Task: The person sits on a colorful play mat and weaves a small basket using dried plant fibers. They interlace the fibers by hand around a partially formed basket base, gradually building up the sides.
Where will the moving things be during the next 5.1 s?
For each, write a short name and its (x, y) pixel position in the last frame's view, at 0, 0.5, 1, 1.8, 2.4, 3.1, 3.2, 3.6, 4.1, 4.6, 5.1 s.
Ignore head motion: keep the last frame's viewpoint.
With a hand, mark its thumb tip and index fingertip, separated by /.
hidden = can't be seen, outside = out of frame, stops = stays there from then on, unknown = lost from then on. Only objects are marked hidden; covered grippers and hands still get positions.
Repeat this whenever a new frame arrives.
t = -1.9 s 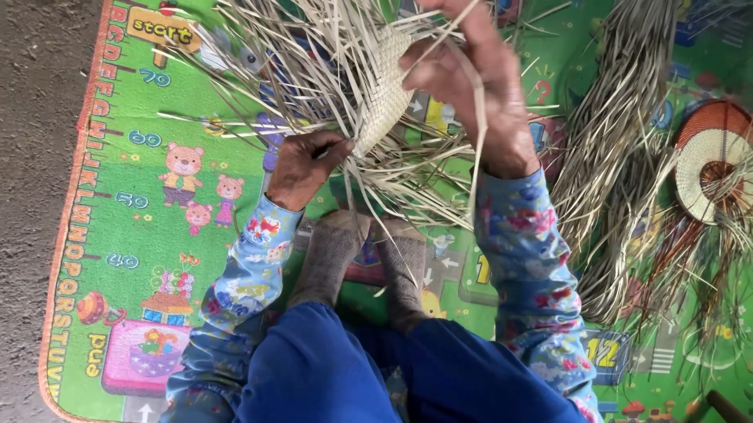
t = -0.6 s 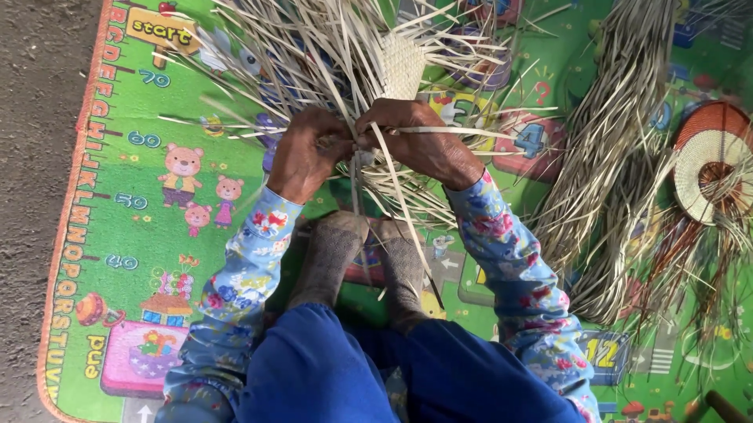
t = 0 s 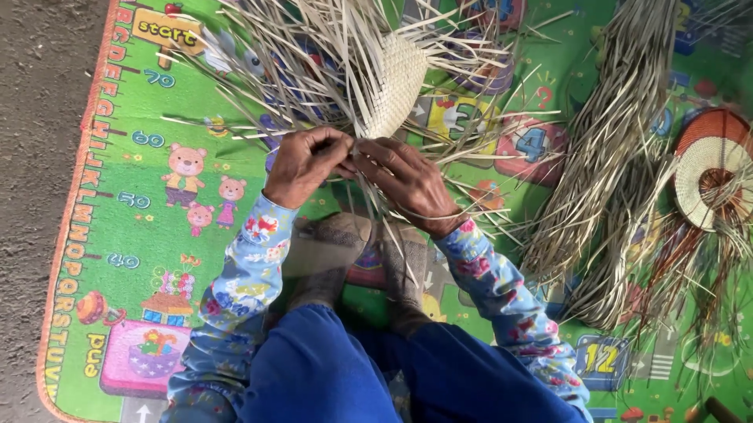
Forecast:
left hand: (348, 144)/(353, 148) (360, 151)/(362, 156) (350, 144)/(350, 144) (355, 144)/(352, 147) (348, 149)/(348, 153) (349, 136)/(345, 159) (353, 138)/(348, 160) (365, 138)/(361, 148) (356, 135)/(330, 114) (327, 147)/(309, 132) (337, 146)/(336, 142)
right hand: (368, 173)/(353, 163) (362, 138)/(352, 121) (371, 166)/(365, 155) (372, 147)/(362, 142) (362, 130)/(360, 127) (379, 171)/(374, 180) (413, 170)/(408, 189) (379, 152)/(369, 137) (360, 145)/(367, 138) (349, 131)/(343, 128) (364, 142)/(346, 126)

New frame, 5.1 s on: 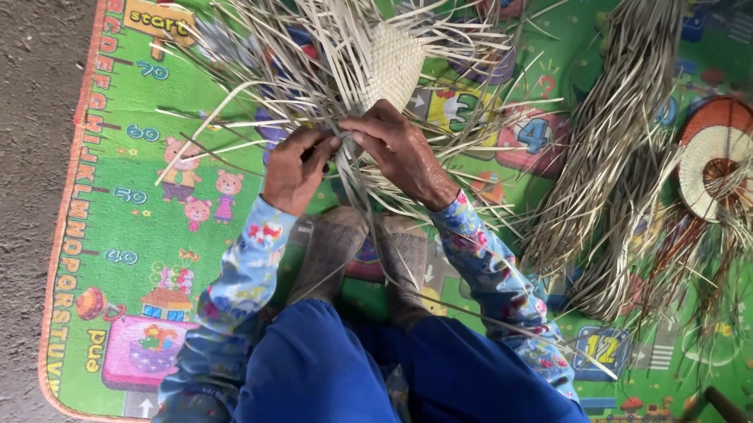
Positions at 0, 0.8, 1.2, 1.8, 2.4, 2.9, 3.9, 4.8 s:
left hand: (335, 138)/(333, 134) (343, 147)/(345, 148) (348, 142)/(354, 141) (347, 144)/(359, 145) (341, 153)/(345, 145) (347, 149)/(346, 147) (347, 147)/(348, 152) (349, 147)/(351, 151)
right hand: (362, 133)/(344, 118) (357, 156)/(347, 126) (349, 133)/(348, 129) (352, 141)/(351, 138) (350, 144)/(350, 140) (347, 139)/(350, 138) (347, 146)/(346, 142) (347, 135)/(350, 127)

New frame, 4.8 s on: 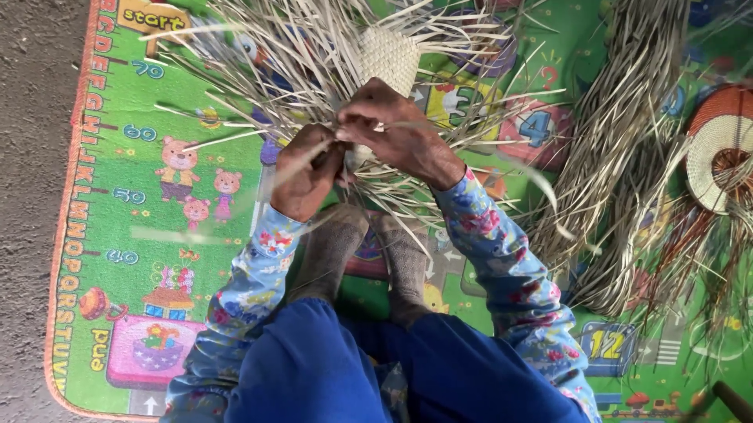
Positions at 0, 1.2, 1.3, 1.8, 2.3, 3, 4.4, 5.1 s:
partly woven straw basket: (376, 71) (379, 78) stops
left hand: (344, 144)/(346, 148) (348, 148)/(345, 160) (343, 143)/(340, 155) (341, 138)/(335, 151) (339, 136)/(336, 142) (344, 135)/(329, 148) (341, 122)/(330, 127) (332, 102)/(325, 115)
right hand: (341, 131)/(344, 124) (347, 130)/(348, 130) (344, 139)/(349, 132) (357, 126)/(352, 118) (353, 140)/(350, 136) (394, 130)/(421, 107) (343, 159)/(348, 187) (340, 161)/(346, 189)

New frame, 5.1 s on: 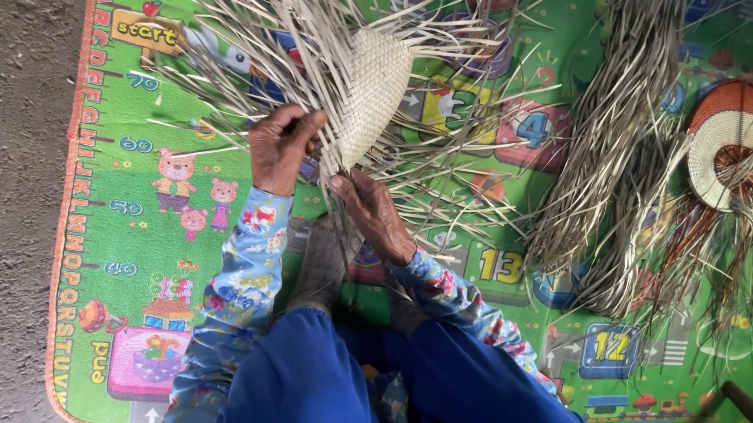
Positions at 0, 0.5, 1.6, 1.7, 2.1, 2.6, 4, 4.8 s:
left hand: (322, 113)/(316, 127) (233, 48)/(237, 65) (336, 149)/(339, 156) (330, 151)/(328, 149) (330, 146)/(300, 109) (314, 159)/(267, 115) (239, 164)/(240, 160) (322, 152)/(324, 151)
right hand: (330, 174)/(338, 201) (328, 185)/(355, 206) (343, 165)/(321, 141) (343, 163)/(319, 135) (331, 144)/(327, 141) (288, 165)/(263, 129) (346, 135)/(345, 135) (365, 149)/(355, 127)

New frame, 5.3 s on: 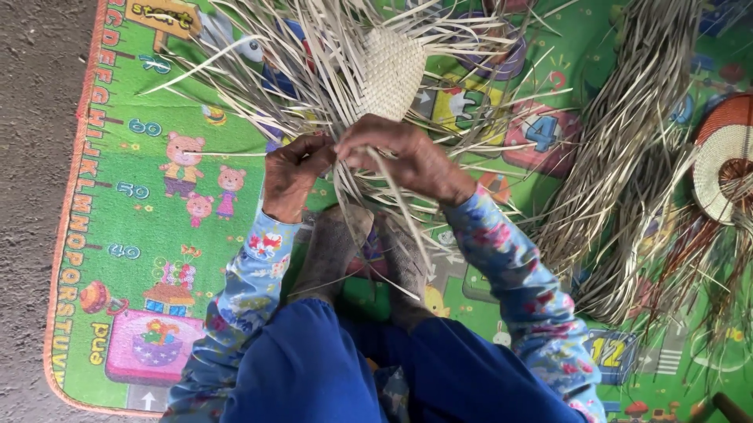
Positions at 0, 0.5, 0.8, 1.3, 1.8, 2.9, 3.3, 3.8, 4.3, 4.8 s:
left hand: (337, 146)/(335, 140) (336, 147)/(333, 145) (338, 144)/(336, 139) (337, 144)/(335, 141) (337, 146)/(343, 145) (351, 150)/(355, 154) (343, 149)/(345, 152) (342, 154)/(349, 160) (340, 155)/(343, 164) (341, 146)/(342, 154)
right hand: (355, 148)/(336, 146) (343, 148)/(342, 136) (336, 131)/(347, 133) (337, 130)/(347, 136) (333, 131)/(342, 137) (336, 122)/(333, 127) (345, 128)/(341, 132) (342, 140)/(341, 136) (339, 128)/(343, 132) (349, 134)/(349, 132)

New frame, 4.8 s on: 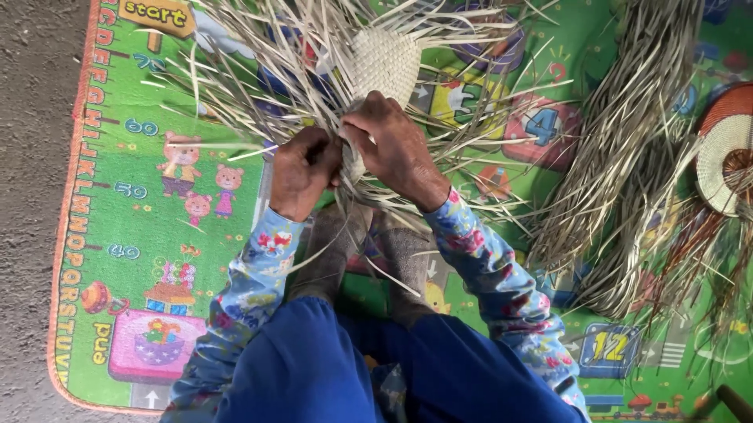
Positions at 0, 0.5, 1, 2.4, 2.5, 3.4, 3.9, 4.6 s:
left hand: (338, 143)/(339, 151) (325, 128)/(330, 131) (334, 132)/(330, 143) (339, 132)/(338, 135) (342, 127)/(337, 131) (311, 182)/(311, 189) (329, 126)/(327, 144) (332, 144)/(340, 137)
right hand: (346, 131)/(346, 128) (339, 156)/(334, 148) (343, 184)/(328, 145) (347, 142)/(324, 124) (345, 141)/(323, 122) (361, 116)/(358, 114) (389, 153)/(389, 147) (335, 127)/(346, 130)

